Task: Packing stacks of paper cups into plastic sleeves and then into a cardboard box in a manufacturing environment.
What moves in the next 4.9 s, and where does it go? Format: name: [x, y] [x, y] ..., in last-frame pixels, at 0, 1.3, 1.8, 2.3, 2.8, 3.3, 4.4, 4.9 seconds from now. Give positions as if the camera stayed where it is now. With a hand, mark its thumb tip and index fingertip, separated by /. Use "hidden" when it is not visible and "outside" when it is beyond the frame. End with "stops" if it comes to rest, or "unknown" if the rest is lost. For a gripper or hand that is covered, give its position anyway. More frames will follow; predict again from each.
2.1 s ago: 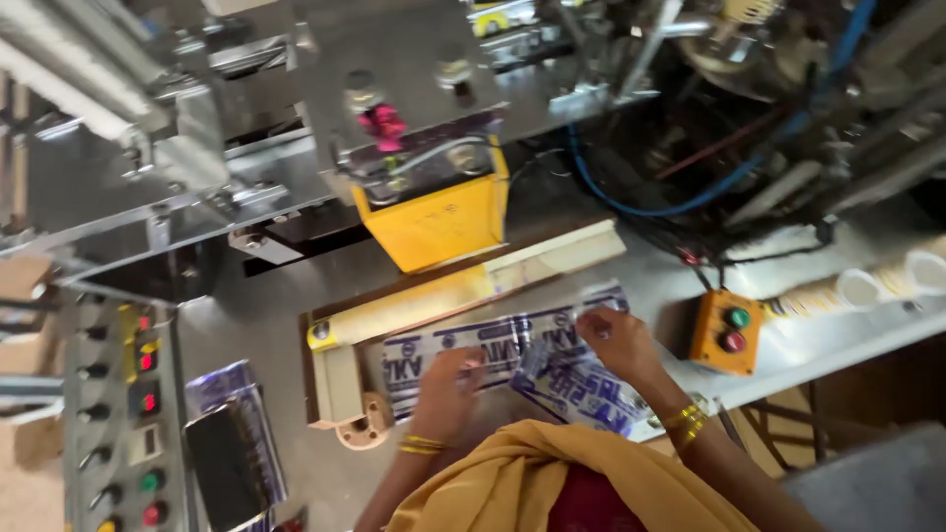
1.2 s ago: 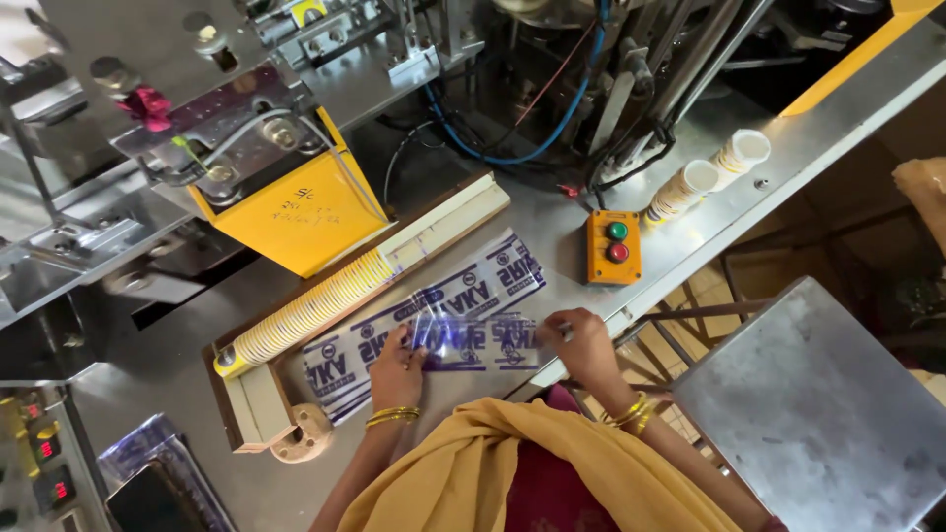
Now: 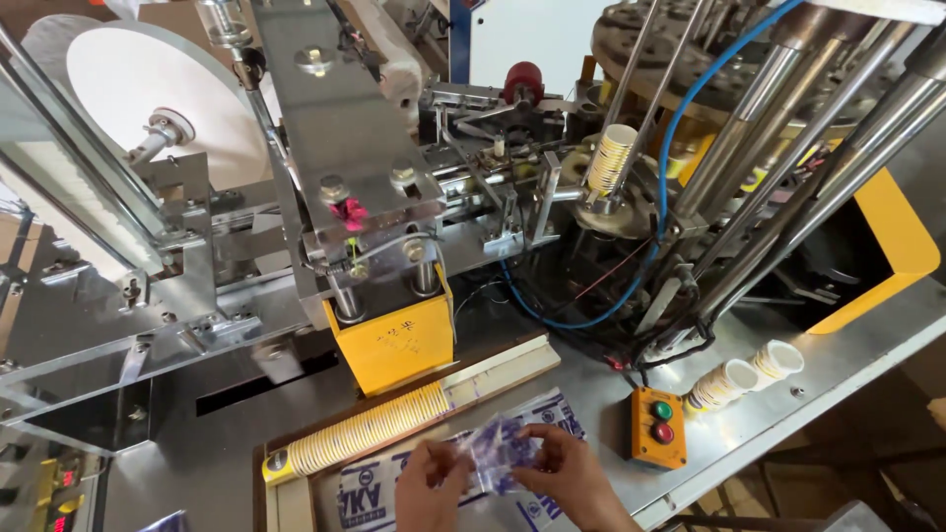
long stack of yellow paper cups: [359, 432] hidden [362, 418] [384, 478] outside outside outside outside
clear plastic sleeve with purple print: [503, 465] [493, 433] [432, 424] [478, 456] [560, 514] [515, 429] [517, 504] outside
right hand: [517, 472]/[522, 438] [478, 392]/[475, 395] [442, 407]/[443, 408] unknown

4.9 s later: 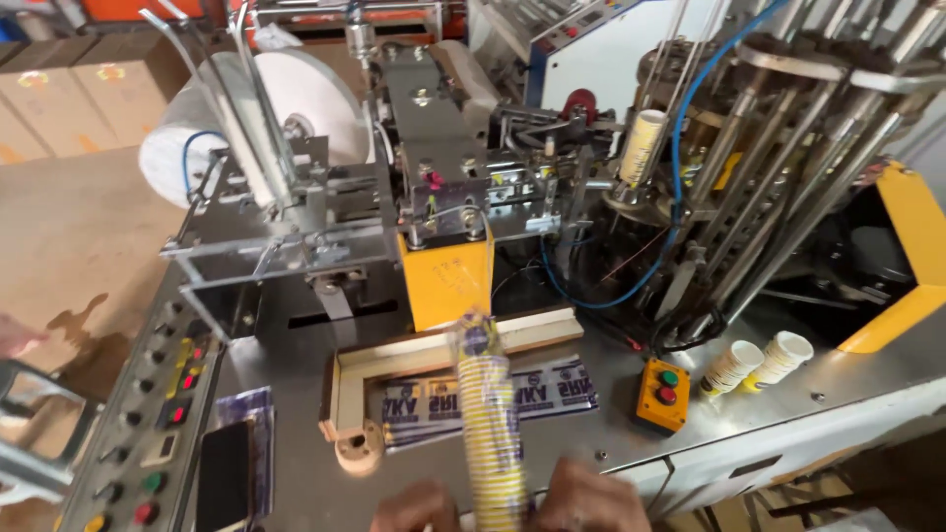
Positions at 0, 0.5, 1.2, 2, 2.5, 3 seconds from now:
long stack of yellow paper cups: [491, 436] [567, 322] [688, 141] hidden hidden hidden
clear plastic sleeve with purple print: [491, 429] [501, 507] [702, 137] [559, 518] [558, 515] [538, 510]
left hand: [466, 500]/[442, 511] [479, 490]/[468, 489] [558, 220]/[554, 208] [553, 485]/[568, 487] [545, 501]/[550, 486] [531, 505]/[533, 482]
right hand: [541, 500]/[544, 509] [526, 504]/[549, 502] [647, 251]/[661, 260] outside [559, 524]/[560, 479] [561, 503]/[567, 490]

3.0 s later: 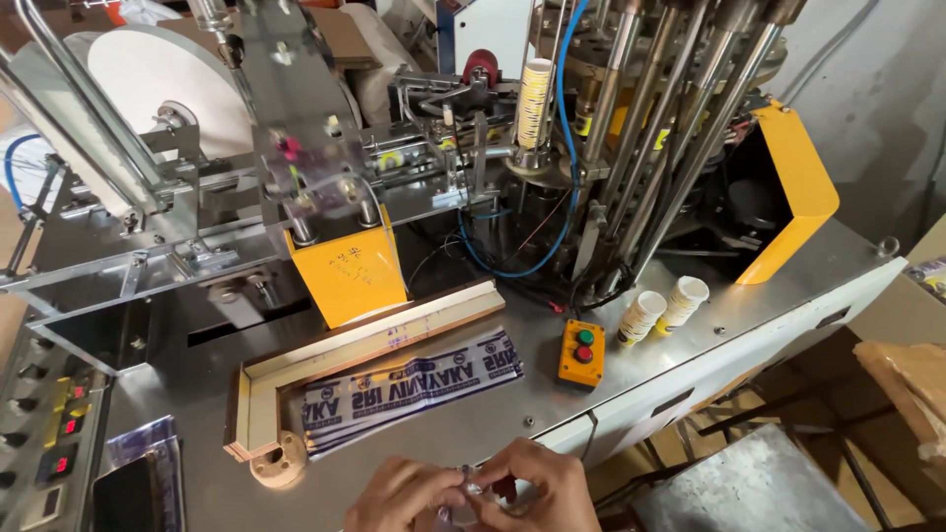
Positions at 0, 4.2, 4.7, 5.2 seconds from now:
clear plastic sleeve with purple print: [458, 508] outside hidden hidden
left hand: [454, 505]/[453, 480] outside outside outside

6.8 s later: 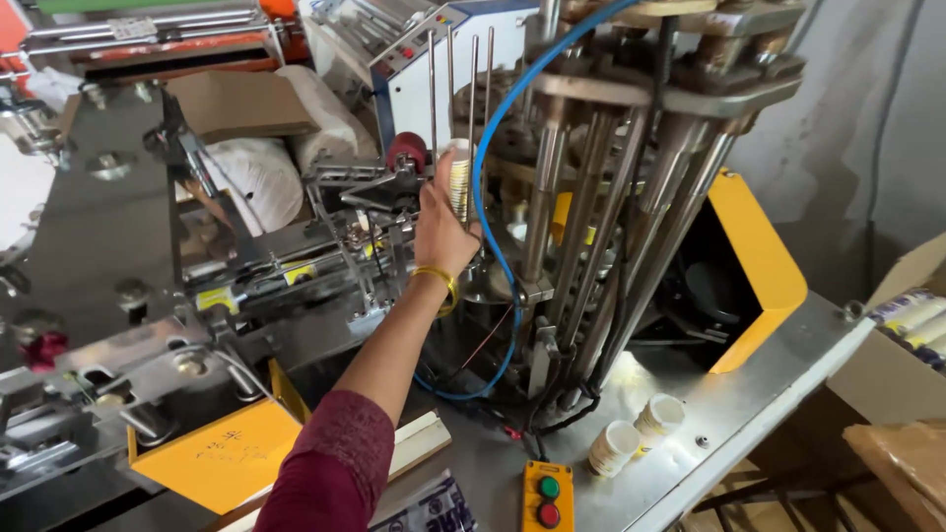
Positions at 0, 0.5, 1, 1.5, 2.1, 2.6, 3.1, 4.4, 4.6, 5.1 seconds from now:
short stack of yellow paper cups: [460, 182] [413, 313] [367, 441] outside outside stops
left hand: [475, 222]/[447, 148] [489, 55]/outside [346, 467]/[406, 432] outside/[281, 489] outside outside outside outside outside outside

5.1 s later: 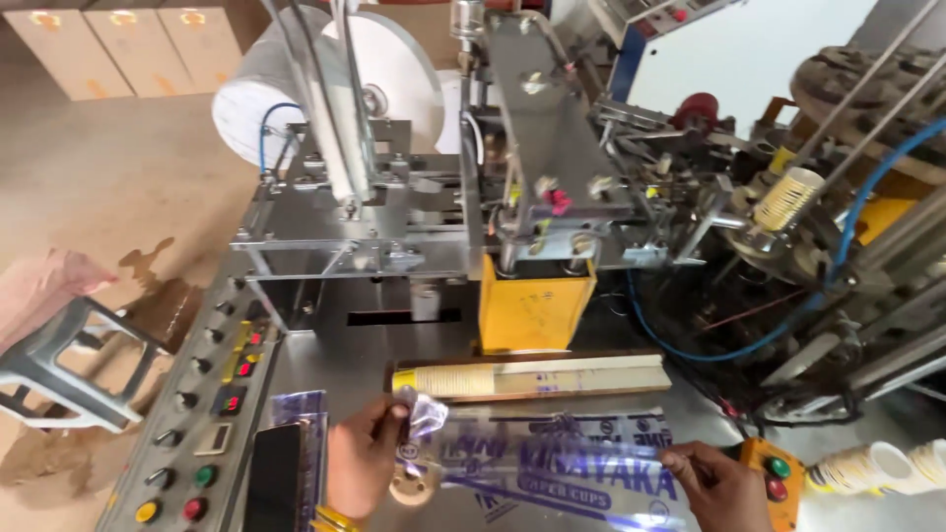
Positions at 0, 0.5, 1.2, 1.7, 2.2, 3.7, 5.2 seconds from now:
clear plastic sleeve with purple print: [540, 465] [514, 454] outside outside outside outside [627, 472]
left hand: [398, 407]/[401, 402] [373, 418]/[381, 425] outside/[582, 526] unknown
right hand: [667, 457]/[671, 454] [676, 448]/[663, 449] [644, 507]/[636, 488] outside outside outside/[650, 521] [632, 489]/[651, 436]

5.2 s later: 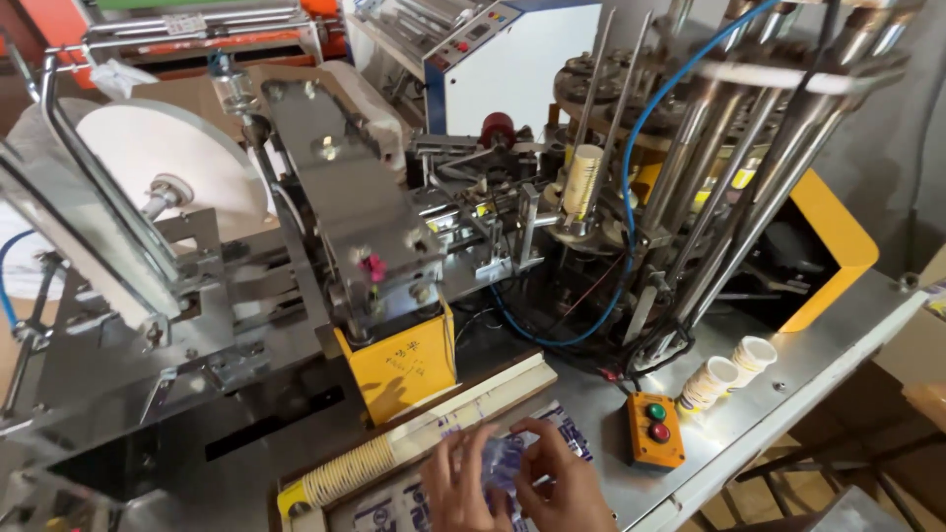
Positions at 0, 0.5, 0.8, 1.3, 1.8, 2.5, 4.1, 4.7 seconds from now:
clear plastic sleeve with purple print: [504, 465] [503, 530] outside outside [474, 523] [464, 509] hidden hidden
short stack of yellow paper cups: [581, 180] [581, 180] [581, 180] [581, 180] [581, 180] [581, 180] hidden [458, 418]
left hand: [491, 492]/[499, 426] [483, 502]/[485, 459] [470, 512]/[471, 489] [471, 498]/[461, 495] [433, 483]/[429, 485] outside/[437, 526] [659, 25]/[639, 6] [472, 436]/[499, 389]
right hand: [519, 479]/[518, 426] [506, 487]/[505, 467] [494, 483]/[492, 467] [500, 483]/[494, 482] [521, 459]/[523, 461] [486, 522]/[479, 512] unknown

